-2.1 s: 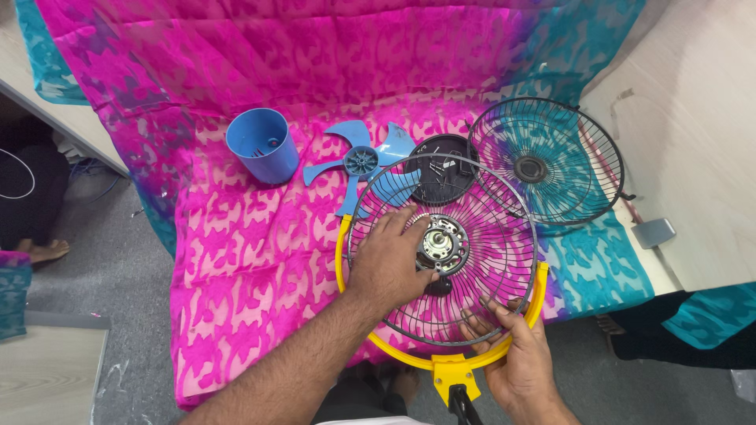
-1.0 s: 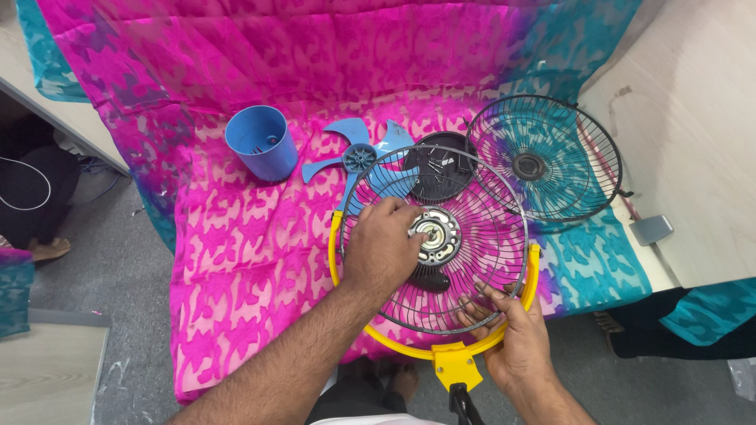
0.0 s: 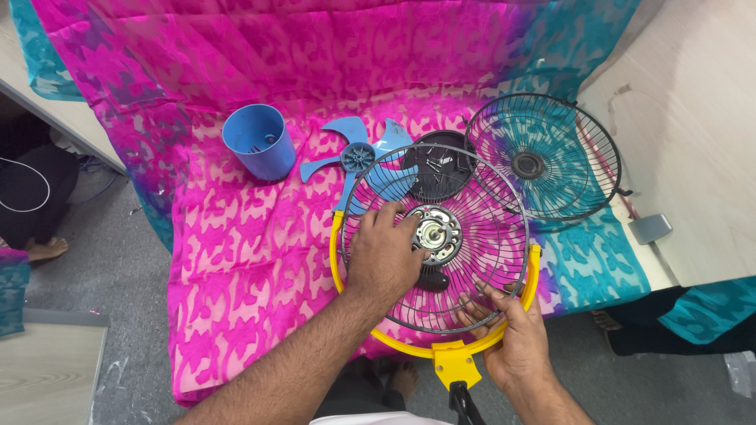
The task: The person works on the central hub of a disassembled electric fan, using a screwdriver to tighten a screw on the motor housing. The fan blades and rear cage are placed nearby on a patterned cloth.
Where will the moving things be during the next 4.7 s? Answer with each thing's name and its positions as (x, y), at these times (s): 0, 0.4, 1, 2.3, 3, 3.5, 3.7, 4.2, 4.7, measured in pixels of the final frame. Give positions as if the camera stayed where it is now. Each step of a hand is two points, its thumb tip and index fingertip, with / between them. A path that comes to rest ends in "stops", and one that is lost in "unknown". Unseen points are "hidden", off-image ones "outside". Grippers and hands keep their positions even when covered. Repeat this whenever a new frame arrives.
left hand: (426, 257)/(415, 219) (434, 270)/(417, 216) stops
right hand: (497, 296)/(506, 274) (498, 293)/(505, 277) (499, 294)/(508, 277) (509, 281)/(507, 264) (509, 280)/(510, 266) (508, 283)/(511, 263) (508, 284)/(510, 264) (504, 290)/(511, 271) (502, 293)/(498, 279)

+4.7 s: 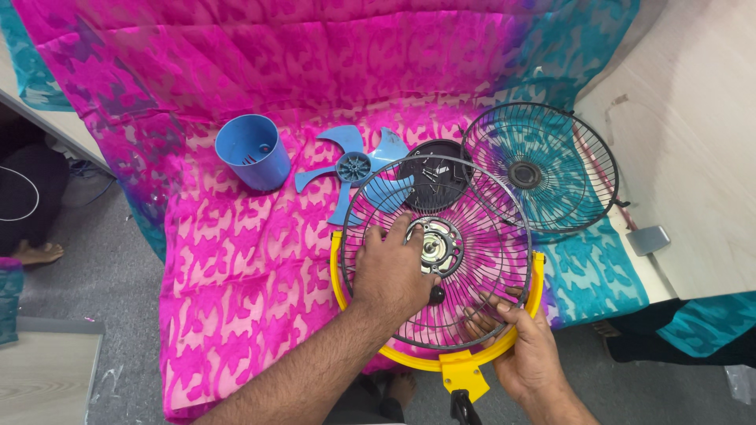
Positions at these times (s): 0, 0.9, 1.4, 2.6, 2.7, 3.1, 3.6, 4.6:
left hand: (435, 283)/(416, 227) (440, 250)/(429, 244) (439, 256)/(425, 219) (423, 264)/(422, 229) (424, 264)/(422, 230) (428, 270)/(419, 231) stops

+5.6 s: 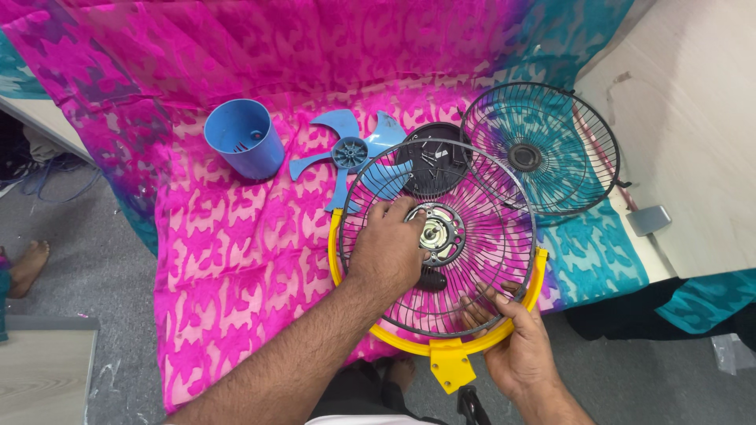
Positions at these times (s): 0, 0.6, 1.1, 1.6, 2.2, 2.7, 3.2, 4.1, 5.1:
left hand: (425, 258)/(421, 215) (423, 259)/(420, 215) (422, 259)/(421, 216) (419, 258)/(418, 216) (414, 256)/(416, 216) (413, 258)/(413, 215) (409, 256)/(412, 214) (404, 258)/(406, 202) (405, 258)/(410, 216)
right hand: (499, 299)/(498, 282) (493, 304)/(501, 279) (493, 308)/(498, 282) (489, 305)/(490, 290) (495, 297)/(516, 290) (438, 282)/(457, 252) (410, 275)/(420, 246) stops

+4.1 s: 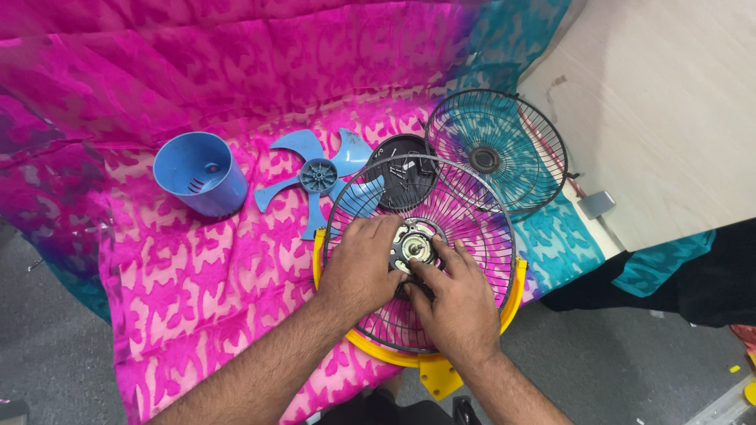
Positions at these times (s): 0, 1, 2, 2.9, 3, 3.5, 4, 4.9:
left hand: (401, 274)/(397, 219) (402, 273)/(401, 232) (406, 276)/(401, 239) (424, 258)/(425, 233) (427, 257)/(426, 241) (428, 244)/(421, 234) (430, 241)/(424, 232) (430, 244)/(428, 232)
right hand: (410, 291)/(414, 260) (407, 291)/(413, 260) (491, 286)/(527, 269) (494, 286)/(498, 269) stops

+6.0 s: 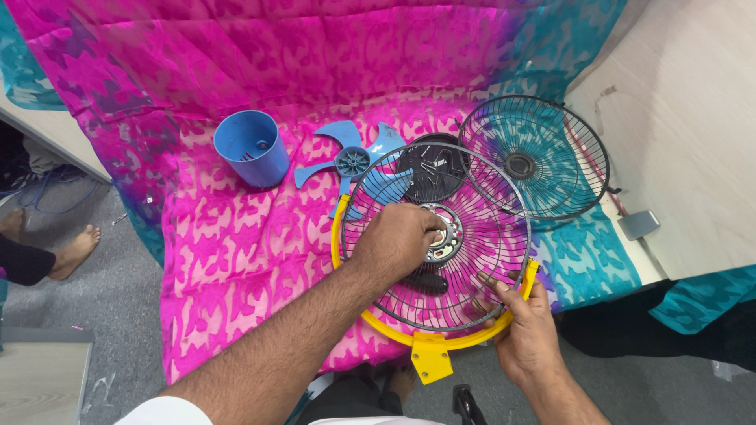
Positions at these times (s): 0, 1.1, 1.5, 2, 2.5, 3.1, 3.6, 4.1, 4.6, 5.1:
left hand: (441, 236)/(442, 227) (438, 236)/(443, 226) (432, 245)/(432, 225) (432, 246)/(428, 228) (441, 233)/(436, 222) (438, 234)/(440, 223) (438, 236)/(422, 211) (438, 242)/(424, 237) stops

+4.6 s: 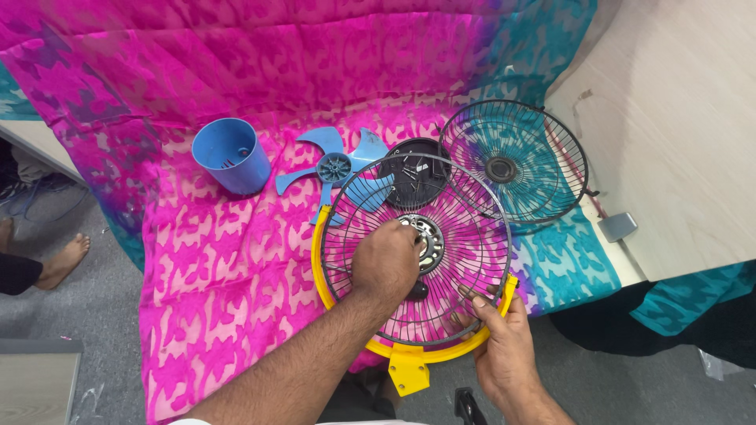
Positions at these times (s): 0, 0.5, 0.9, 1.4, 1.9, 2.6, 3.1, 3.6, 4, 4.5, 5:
right hand: (476, 299)/(486, 283) (478, 302)/(489, 283) (479, 300)/(489, 284) (482, 298)/(491, 281) (487, 294)/(494, 278) (490, 292)/(498, 276) (484, 292)/(491, 279) stops

